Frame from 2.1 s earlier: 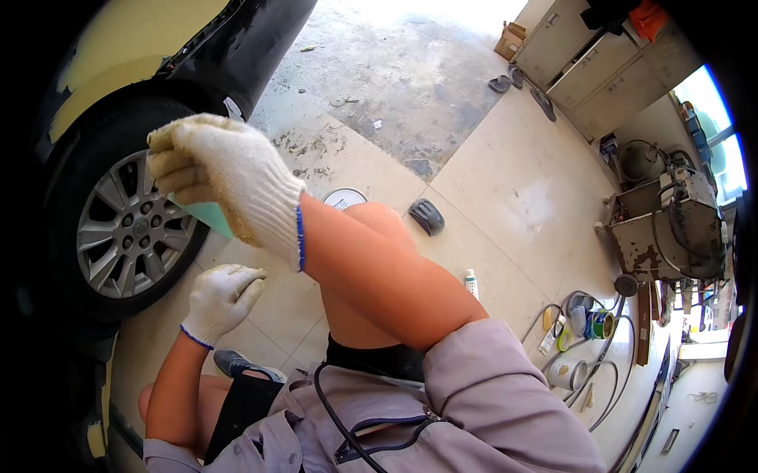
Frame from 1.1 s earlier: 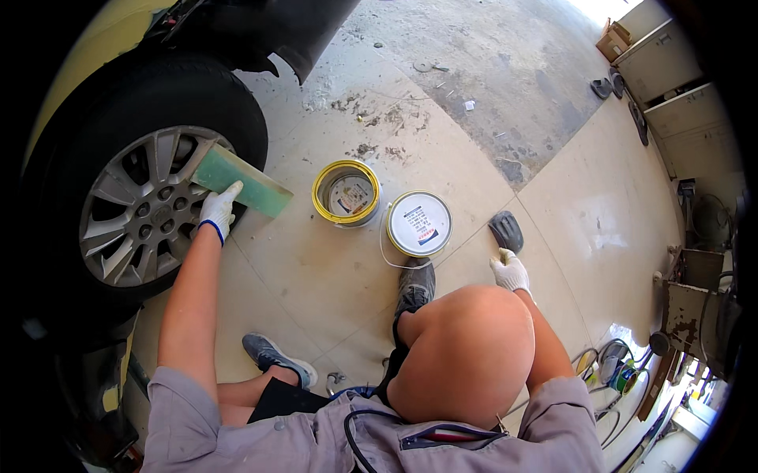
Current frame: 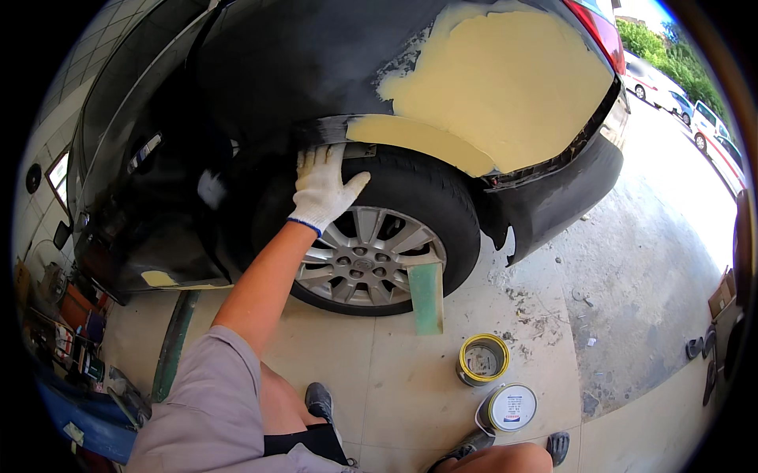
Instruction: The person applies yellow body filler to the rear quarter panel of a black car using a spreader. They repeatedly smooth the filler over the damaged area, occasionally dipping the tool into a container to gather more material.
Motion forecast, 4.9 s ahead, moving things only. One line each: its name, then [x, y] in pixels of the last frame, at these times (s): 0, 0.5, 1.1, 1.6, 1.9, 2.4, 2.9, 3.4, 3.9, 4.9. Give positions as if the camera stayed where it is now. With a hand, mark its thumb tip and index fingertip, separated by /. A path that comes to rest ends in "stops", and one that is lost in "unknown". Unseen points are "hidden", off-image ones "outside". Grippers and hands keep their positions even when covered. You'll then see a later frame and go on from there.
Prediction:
large filler-stained mixing plate: [359, 151] [380, 242] [396, 360] [391, 345] [379, 327] [299, 295] [301, 303] stops
small metal filler spreader: hidden hidden [394, 374] [400, 363] [395, 357] [444, 190] [441, 172] [450, 173] [444, 173] [444, 171]
left hand: [361, 173]/[342, 135] [364, 241]/[381, 212] [373, 392]/[394, 369] [382, 330]/[398, 324] [365, 313]/[385, 321] [276, 275]/[302, 270] [278, 279]/[306, 276] [282, 281]/[309, 279] stops
right hand: [525, 463]/[530, 458] [596, 400]/[602, 370] [429, 367]/[418, 349] [419, 354]/[406, 344] [405, 353]/[404, 339] [457, 196]/[458, 186] [455, 178]/[456, 169] [463, 181]/[466, 170] [457, 178]/[460, 169] [459, 176]/[461, 167]

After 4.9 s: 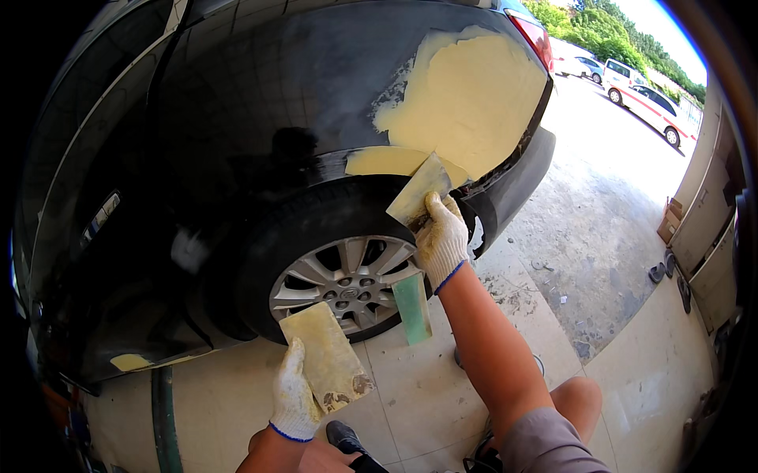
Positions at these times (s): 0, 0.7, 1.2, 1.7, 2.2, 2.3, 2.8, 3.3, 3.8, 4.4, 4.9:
small metal filler spreader: [418, 192] [408, 189] [413, 190] [410, 190] [407, 187] [405, 187] [396, 188] [379, 186] [364, 274] [445, 202] [455, 197]
right hand: [434, 194]/[432, 185] [422, 192]/[419, 182] [428, 191]/[426, 182] [425, 189]/[422, 181] [422, 187]/[418, 179] [420, 187]/[417, 179] [411, 187]/[409, 180] [393, 188]/[392, 182] [378, 274]/[376, 267] [458, 205]/[453, 196] [469, 199]/[464, 192]

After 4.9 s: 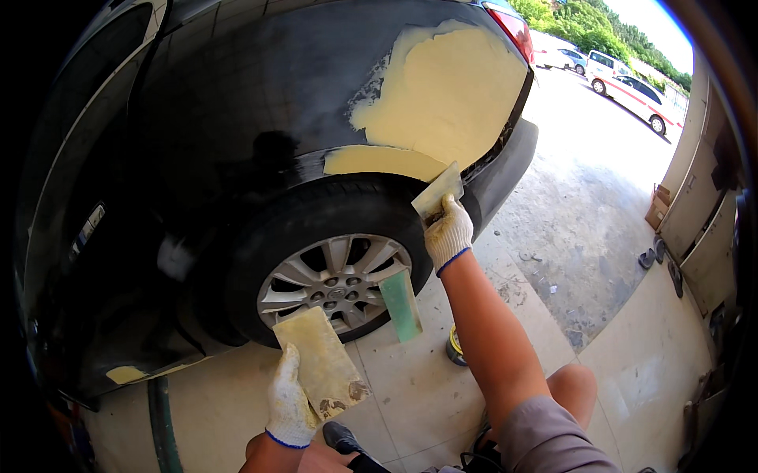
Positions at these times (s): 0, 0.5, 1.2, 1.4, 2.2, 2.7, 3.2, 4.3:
small metal filler spreader: [437, 193] [434, 194] [430, 195] [429, 194] [429, 194] [424, 192] [424, 192] [415, 187]
right hand: [451, 194]/[446, 187] [446, 194]/[443, 188] [442, 193]/[437, 186] [440, 192]/[436, 185] [441, 191]/[438, 185] [436, 191]/[433, 184] [437, 191]/[434, 184] [425, 186]/[420, 177]

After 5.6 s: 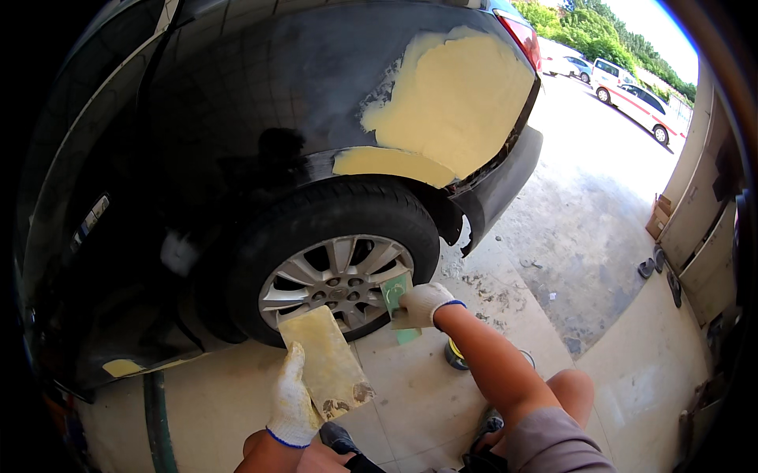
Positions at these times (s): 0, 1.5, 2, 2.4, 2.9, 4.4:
large filler-stained mixing plate: [326, 361] [363, 384] [370, 361] [329, 366] [343, 353] [306, 232]
small metal filler spreader: [404, 317] [422, 358] [404, 364] [453, 302] [504, 178] [497, 171]
left hand: [294, 346]/[322, 338] [338, 366]/[363, 358] [380, 385]/[371, 348] [324, 390]/[315, 361] [333, 367]/[332, 344] [301, 234]/[303, 218]
right hand: [396, 306]/[395, 300] [431, 363]/[423, 343] [423, 382]/[418, 352] [462, 293]/[452, 283] [509, 173]/[508, 178] [509, 192]/[505, 182]

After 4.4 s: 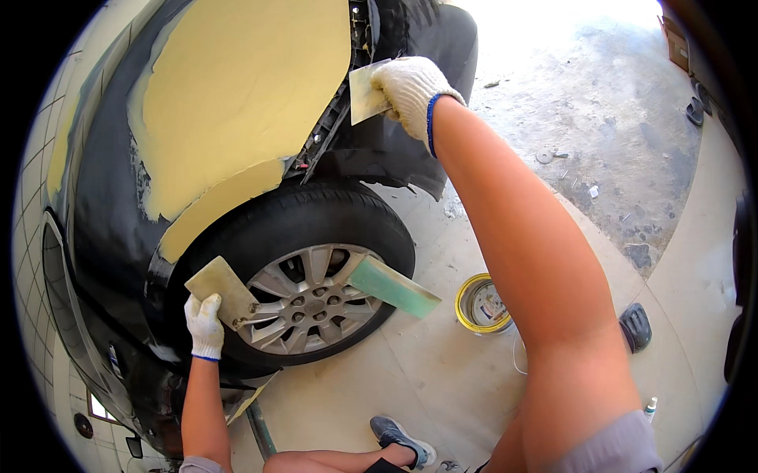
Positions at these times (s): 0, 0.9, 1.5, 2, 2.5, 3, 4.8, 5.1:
large filler-stained mixing plate: [223, 292] [220, 279] [222, 274] [222, 278] stops
small metal filler spreader: [370, 92] [328, 136] [330, 135] [293, 226] [338, 218] [379, 128] [362, 97] [384, 103]
left hand: [215, 300]/[217, 280] [212, 281]/[214, 265] [215, 277]/[216, 261] [214, 279]/[216, 265] [213, 281]/[216, 268] [222, 280]/[221, 275] stops
right hand: [410, 106]/[392, 98] [374, 130]/[364, 128] [351, 137]/[345, 142] [334, 218]/[319, 213] [347, 215]/[330, 208] [386, 113]/[369, 110] [402, 104]/[390, 99] [421, 108]/[405, 99]

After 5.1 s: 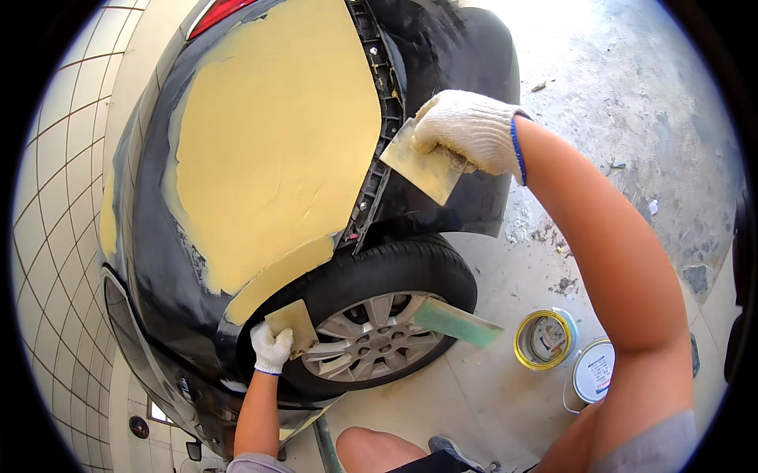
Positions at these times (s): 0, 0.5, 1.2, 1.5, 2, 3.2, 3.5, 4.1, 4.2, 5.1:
large filler-stained mixing plate: [291, 329] [296, 324] [369, 390] [366, 415] [361, 427] [378, 430] [382, 433] [374, 433] [372, 432] [374, 445]
small metal filler spreader: [424, 162] [491, 212] [430, 409] [434, 345] [402, 214] [396, 268] [420, 260] [399, 290] [413, 317] [420, 246]
left hand: [291, 329]/[289, 323] [295, 325]/[293, 315] [361, 395]/[370, 387] [359, 421]/[370, 410] [357, 436]/[370, 426] [366, 430]/[379, 424] [367, 428]/[381, 423] [362, 432]/[376, 428] [357, 430]/[370, 425] [361, 443]/[376, 435]
right hand: [464, 162]/[445, 154] [490, 206]/[482, 194] [426, 408]/[432, 391] [428, 341]/[437, 331] [409, 217]/[424, 217] [393, 274]/[404, 248] [408, 264]/[419, 234] [413, 299]/[416, 284] [418, 317]/[422, 302] [417, 245]/[426, 222]

